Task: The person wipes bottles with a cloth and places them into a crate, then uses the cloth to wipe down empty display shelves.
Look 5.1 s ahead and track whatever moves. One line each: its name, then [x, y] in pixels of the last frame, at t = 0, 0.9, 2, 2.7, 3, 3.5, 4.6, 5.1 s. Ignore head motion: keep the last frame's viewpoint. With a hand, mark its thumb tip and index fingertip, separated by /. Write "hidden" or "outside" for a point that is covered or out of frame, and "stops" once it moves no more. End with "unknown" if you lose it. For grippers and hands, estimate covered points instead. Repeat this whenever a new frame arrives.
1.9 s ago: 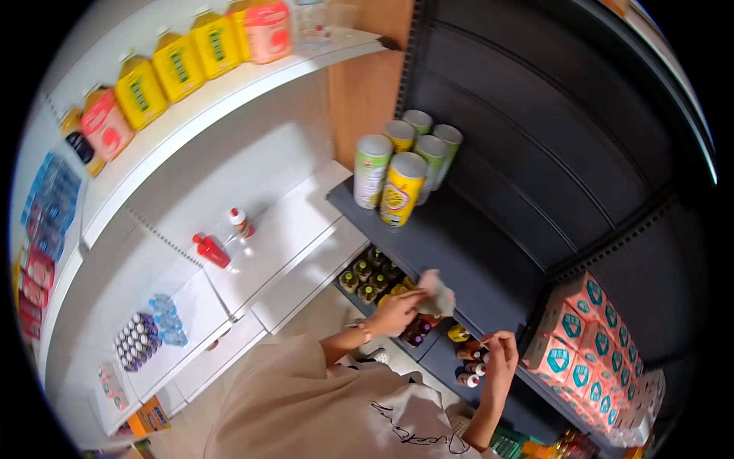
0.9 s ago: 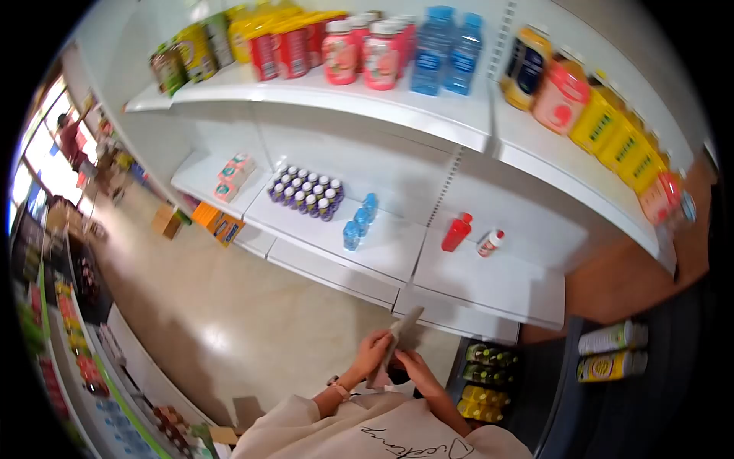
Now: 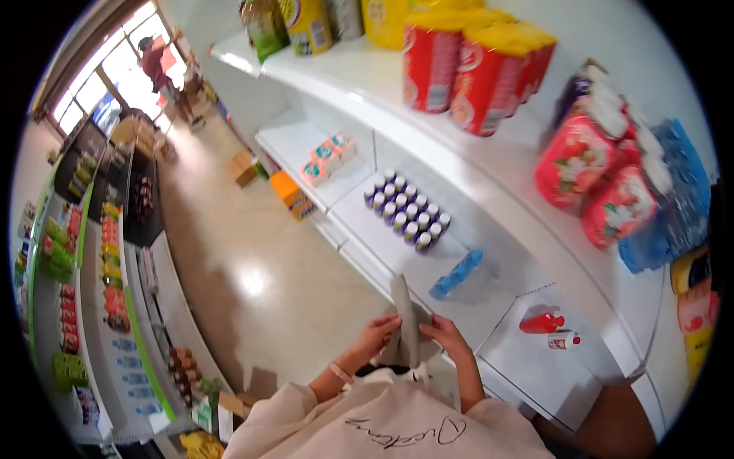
pink and gray cleaning cloth: [407, 322] [261, 256] [191, 171] [204, 118] [190, 72] [218, 43] [261, 25] [230, 38]
left hand: [398, 321]/[403, 318] [233, 267]/[234, 268] [175, 190]/[178, 186] [191, 126]/[193, 123] [184, 68]/[186, 67] [212, 51]/[218, 48] [254, 25]/[263, 23] [227, 41]/[234, 41]
right hand: [421, 326]/[419, 322] [281, 228]/[287, 225] [215, 154]/[210, 157] [219, 113]/[221, 105] [203, 59]/[205, 56] [215, 50]/[222, 46] [259, 28]/[270, 29] [224, 45]/[230, 42]

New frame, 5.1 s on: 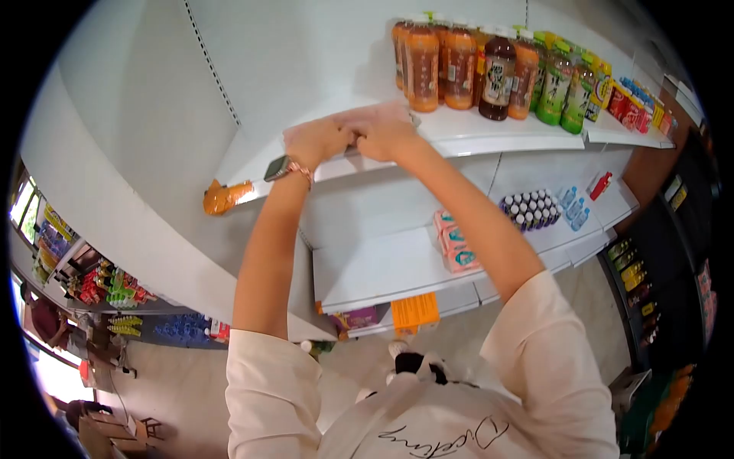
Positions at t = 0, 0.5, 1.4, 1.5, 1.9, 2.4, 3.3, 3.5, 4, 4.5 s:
pink and gray cleaning cloth: [350, 122] [304, 133] [300, 115] [303, 120] [297, 151] [290, 154] [352, 10] [342, 5] [319, 15] [242, 54]
left hand: [342, 131]/[343, 132] [292, 145]/[282, 140] [299, 124]/[288, 114] [303, 128]/[289, 117] [289, 161]/[289, 148] [291, 169]/[279, 152] [286, 121]/[278, 95] [257, 154]/[257, 143] [266, 159]/[264, 151] [271, 161]/[266, 153]
right hand: [359, 136]/[355, 132] [315, 140]/[322, 125] [302, 113]/[315, 101] [305, 121]/[317, 108] [298, 153]/[313, 134] [290, 158]/[303, 139] [347, 9]/outside [336, 8]/[342, 3] [322, 18]/[324, 13] [244, 57]/[237, 57]

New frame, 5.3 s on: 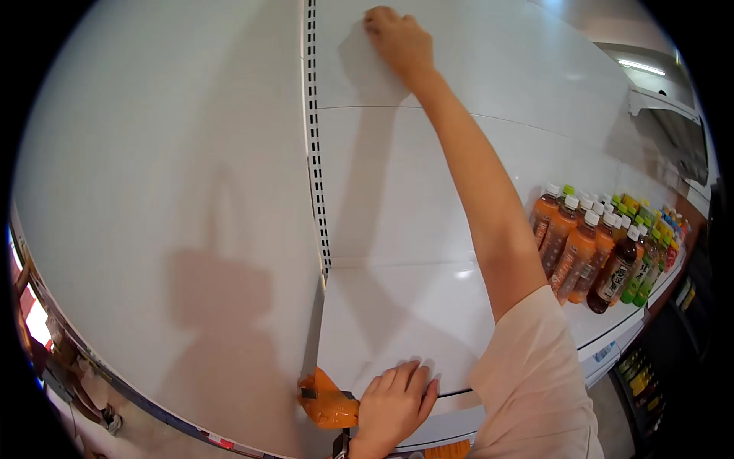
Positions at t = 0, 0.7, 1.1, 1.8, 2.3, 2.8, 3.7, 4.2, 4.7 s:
pink and gray cleaning cloth: [378, 20] outside outside [352, 83] [410, 229] [476, 283] [447, 328] [443, 330] [444, 334]
left hand: [431, 382]/[424, 371] [430, 386]/[422, 370] [430, 385]/[423, 370] [431, 386]/[423, 374] [433, 387]/[427, 376] [436, 387]/[430, 378] [427, 389]/[420, 383] [424, 391]/[417, 386] [422, 393]/[416, 388]
right hand: [371, 33]/[367, 25] [393, 1]/outside [439, 2]/outside [361, 106]/[344, 101] [418, 242]/[406, 241] [466, 287]/[465, 278] [444, 342]/[443, 331] [441, 341]/[442, 330] [451, 338]/[451, 314]

